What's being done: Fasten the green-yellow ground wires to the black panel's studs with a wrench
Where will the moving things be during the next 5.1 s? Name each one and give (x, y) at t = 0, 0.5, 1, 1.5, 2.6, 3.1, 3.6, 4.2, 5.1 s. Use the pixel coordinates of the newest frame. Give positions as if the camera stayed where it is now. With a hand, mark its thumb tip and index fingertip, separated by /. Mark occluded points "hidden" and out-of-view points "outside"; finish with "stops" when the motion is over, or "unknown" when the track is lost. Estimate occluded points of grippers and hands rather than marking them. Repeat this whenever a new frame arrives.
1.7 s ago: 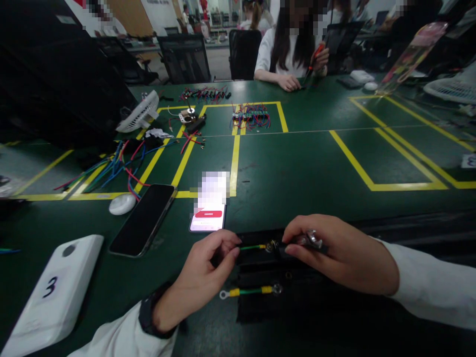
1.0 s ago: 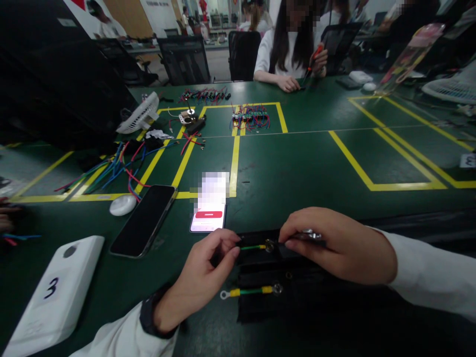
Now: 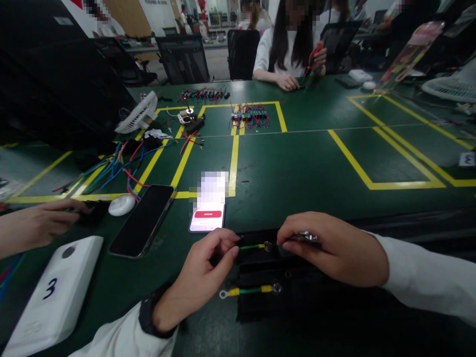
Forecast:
silver open-end wrench: (298, 237) (301, 242) (299, 238) (305, 233) (309, 231) (299, 239) (301, 229) (298, 239) (302, 238)
right hand: (286, 243)/(280, 250) (290, 247)/(288, 248) (286, 244)/(280, 249) (293, 239)/(293, 243) (296, 237)/(295, 243) (286, 243)/(285, 246) (287, 234)/(288, 241) (285, 243)/(286, 244) (289, 243)/(290, 243)

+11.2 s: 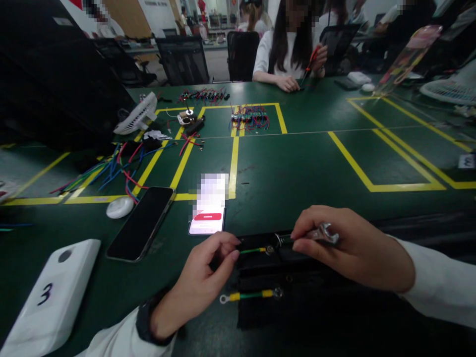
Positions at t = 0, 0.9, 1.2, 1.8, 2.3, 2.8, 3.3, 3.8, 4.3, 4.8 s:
silver open-end wrench: (309, 236) (306, 237) (304, 246) (305, 242) (306, 248) (305, 245) (308, 248) (304, 246) (305, 250) (305, 244)
right hand: (292, 244)/(295, 244) (293, 244)/(292, 249) (291, 252)/(292, 252) (292, 249)/(289, 257) (292, 256)/(290, 258) (292, 251)/(288, 262) (291, 256)/(292, 256) (290, 253)/(287, 264) (290, 257)/(290, 257) (291, 251)/(288, 263)

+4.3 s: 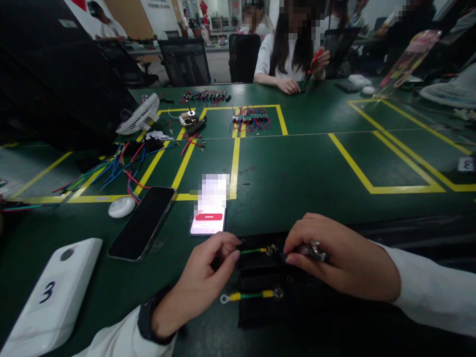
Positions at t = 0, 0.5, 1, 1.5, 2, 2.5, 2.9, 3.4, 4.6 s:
right hand: (288, 257)/(288, 257) (289, 251)/(286, 262) (287, 257)/(285, 259) (284, 253)/(280, 266) (289, 257)/(286, 259) (287, 251)/(279, 264) (288, 252)/(286, 253) (286, 251)/(280, 262) (286, 247)/(281, 261)

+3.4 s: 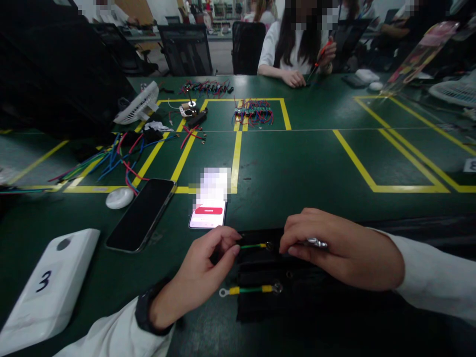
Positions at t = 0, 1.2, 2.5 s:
right hand: (290, 248)/(283, 258) (291, 243)/(284, 258) (292, 246)/(290, 251)

